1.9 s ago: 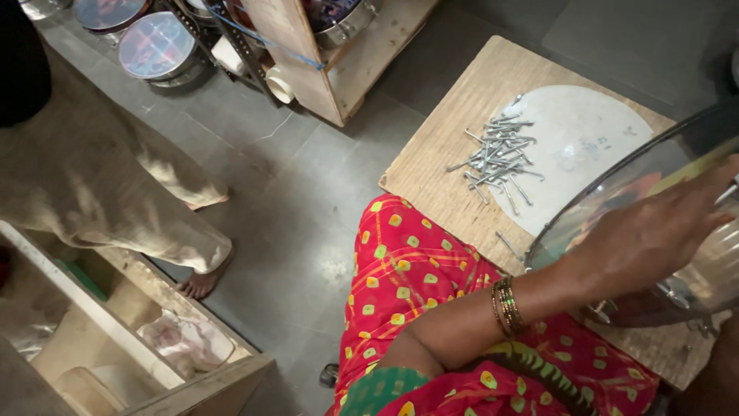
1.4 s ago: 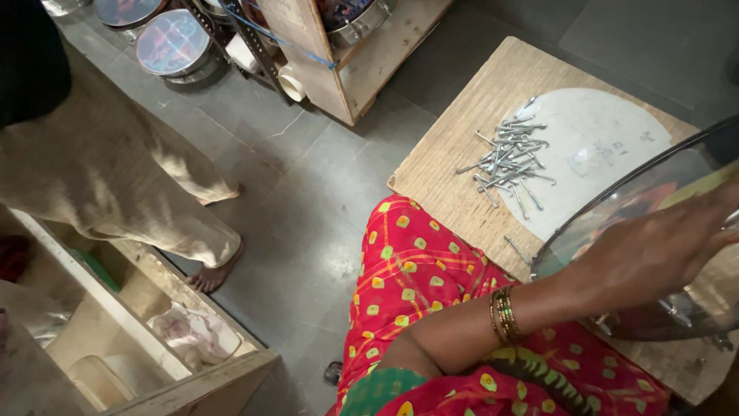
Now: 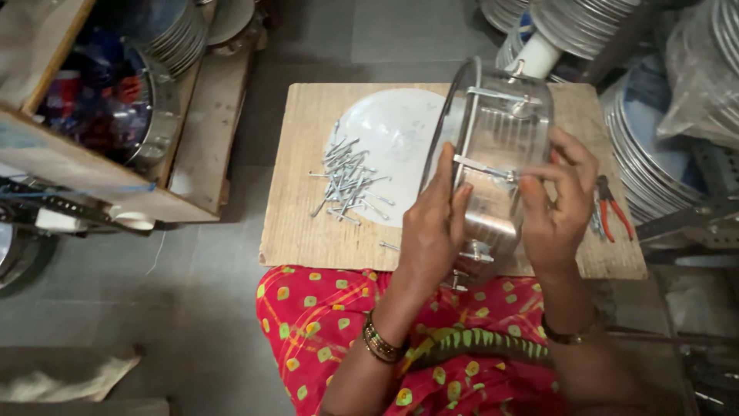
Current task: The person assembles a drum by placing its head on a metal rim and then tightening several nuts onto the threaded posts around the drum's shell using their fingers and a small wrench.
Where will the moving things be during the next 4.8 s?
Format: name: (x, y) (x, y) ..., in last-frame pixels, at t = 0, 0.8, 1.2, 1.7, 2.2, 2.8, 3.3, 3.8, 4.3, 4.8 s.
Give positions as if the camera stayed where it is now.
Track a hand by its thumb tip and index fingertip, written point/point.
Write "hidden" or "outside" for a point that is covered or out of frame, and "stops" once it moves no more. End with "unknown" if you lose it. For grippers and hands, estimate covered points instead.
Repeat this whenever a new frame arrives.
steel drum with printed head: (491, 168) (494, 173) (497, 178) (506, 175) (501, 177) (491, 175) (484, 175) stops
small metal nut: (515, 177) (513, 181) (522, 197) (519, 201) (520, 201) (522, 200) (538, 195) (541, 200) (544, 194) (554, 183)
left hand: (467, 187)/(446, 143) (463, 191)/(445, 150) (463, 199)/(448, 158) (466, 202)/(452, 163) (466, 206)/(450, 166) (468, 203)/(448, 162) (477, 204)/(456, 162) (480, 206)/(460, 163) (483, 205)/(461, 161) (496, 200)/(476, 158)
right hand: (523, 177)/(528, 171) (525, 180)/(536, 163) (534, 160)/(588, 111) (529, 193)/(590, 144) (520, 203)/(525, 194) (518, 201)/(531, 196) (538, 193)/(537, 190) (529, 203)/(544, 188) (535, 198)/(541, 190) (559, 182)/(550, 182)

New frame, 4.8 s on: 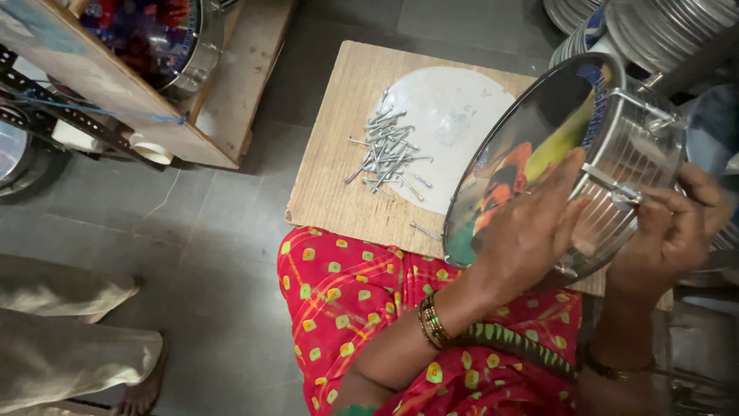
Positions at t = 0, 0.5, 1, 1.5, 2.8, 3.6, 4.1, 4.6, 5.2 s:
steel drum with printed head: (566, 171) (576, 169) (583, 184) (553, 203) (500, 211) (556, 176) (560, 172) (557, 168) (560, 173)
small metal nut: (639, 199) (640, 206) (596, 221) (540, 283) hidden (571, 252) stops
left hand: (582, 205)/(573, 154) (576, 205)/(564, 155) (522, 196)/(521, 155) (571, 115)/(544, 84) (451, 247)/(447, 204) (507, 186)/(494, 142) (514, 174)/(504, 129) (516, 167)/(509, 122) (522, 166)/(516, 120)
right hand: (650, 199)/(639, 197) (626, 207)/(633, 203) (579, 221)/(586, 218) (509, 302)/(522, 285) (564, 195)/(544, 180) (637, 244)/(640, 237) (640, 251)/(642, 251) (642, 256)/(645, 256) (633, 255)/(640, 248)

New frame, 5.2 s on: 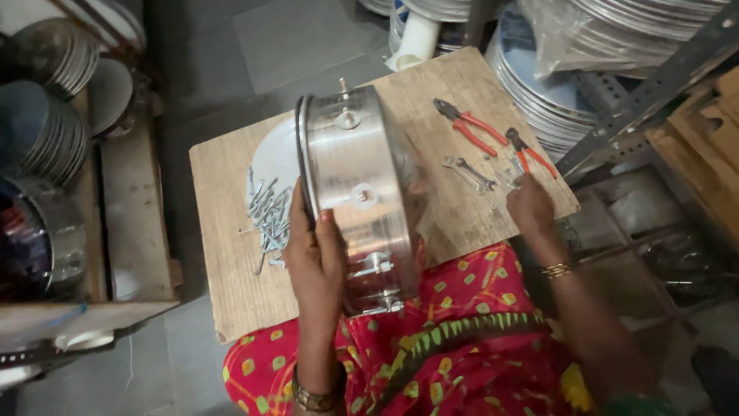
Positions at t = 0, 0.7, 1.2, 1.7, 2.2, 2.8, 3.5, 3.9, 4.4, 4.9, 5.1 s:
steel drum with printed head: (360, 199) (366, 204) (370, 220) (372, 223) (372, 223) (362, 205) (368, 191) (367, 193) (365, 198) stops
metal tension hook bolt: (514, 183) (427, 151) (315, 178) (312, 190) (314, 186) (344, 183) (343, 186) (342, 186) (349, 187) stops
small metal nut: hidden hidden hidden hidden hidden hidden (496, 198) (456, 164) (394, 177) (400, 178) (401, 178)
left hand: (324, 214)/(301, 179) (333, 206)/(308, 174) (335, 207)/(309, 173) (339, 205)/(312, 175) (340, 205)/(315, 178) (333, 200)/(299, 170) (333, 205)/(302, 172) (331, 206)/(299, 175) (336, 204)/(306, 177) stops
right hand: (515, 187)/(517, 178) (456, 153)/(444, 138) (323, 191)/(317, 170) (316, 200)/(309, 181) (316, 194)/(312, 177) (374, 154)/(365, 139) (494, 206)/(494, 199) (463, 176)/(459, 162) (394, 188)/(391, 170) (395, 184)/(393, 171) (395, 183)/(397, 172)

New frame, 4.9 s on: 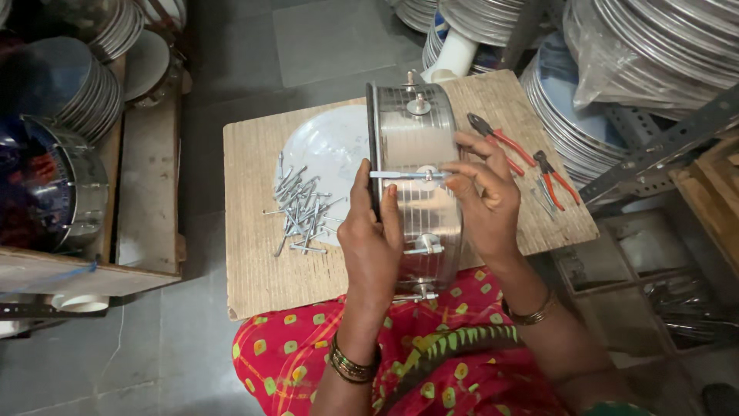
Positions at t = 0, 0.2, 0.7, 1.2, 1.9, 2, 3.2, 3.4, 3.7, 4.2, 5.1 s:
right hand: (443, 178)/(443, 166) (445, 177)/(447, 167) (446, 181)/(451, 167) (441, 187)/(449, 168) (448, 161)/(478, 99) (444, 172)/(482, 101) (441, 147)/(469, 100) (439, 185)/(444, 169) (440, 187)/(445, 171) (441, 176)/(442, 171) (440, 180)/(441, 172)

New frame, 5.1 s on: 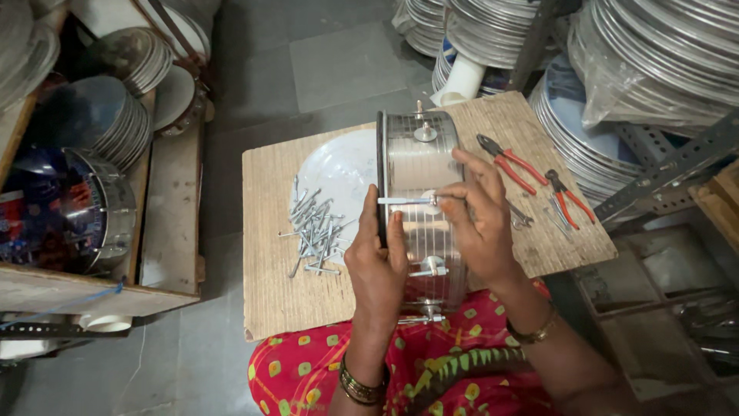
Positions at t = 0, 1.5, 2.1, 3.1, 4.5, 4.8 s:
left hand: (395, 216)/(369, 185) (379, 216)/(362, 187) (377, 276)/(373, 259) (377, 270)/(373, 265) (389, 223)/(367, 191) (389, 221)/(365, 189)
right hand: (441, 202)/(443, 194) (442, 198)/(449, 185) (436, 265)/(444, 253) (430, 268)/(433, 256) (433, 212)/(440, 199) (431, 206)/(436, 197)

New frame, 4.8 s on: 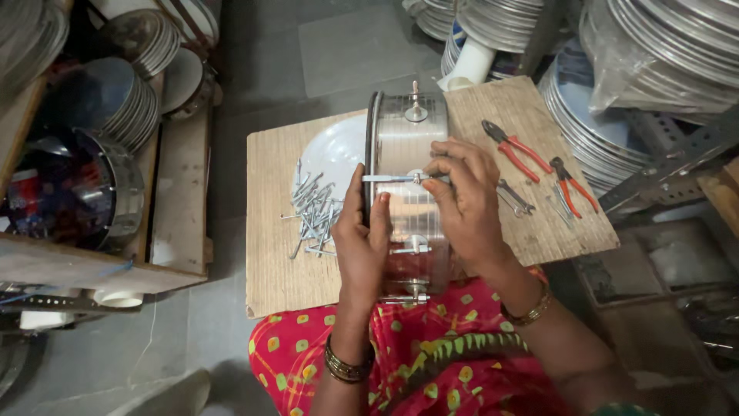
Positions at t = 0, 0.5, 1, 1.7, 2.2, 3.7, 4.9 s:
steel drum with printed head: (409, 196) (410, 196) (401, 208) (424, 259) (424, 240) (434, 196) (423, 204)
metal tension hook bolt: (394, 178) (394, 176) (407, 354) stops
small metal nut: (425, 177) (426, 175) (432, 359) stops
metal tension hook bolt: hidden hidden hidden hidden hidden (555, 213) (419, 188)
left hand: (382, 197)/(359, 166) (383, 196)/(363, 166) (360, 158)/(341, 138) (396, 264)/(383, 228) (390, 278)/(374, 238) (396, 201)/(381, 166) (393, 189)/(376, 157)
right hand: (424, 183)/(429, 173) (424, 182)/(427, 169) (397, 240)/(399, 229) (430, 251)/(416, 253) (454, 223)/(443, 223) (561, 219)/(562, 217) (424, 195)/(416, 170)

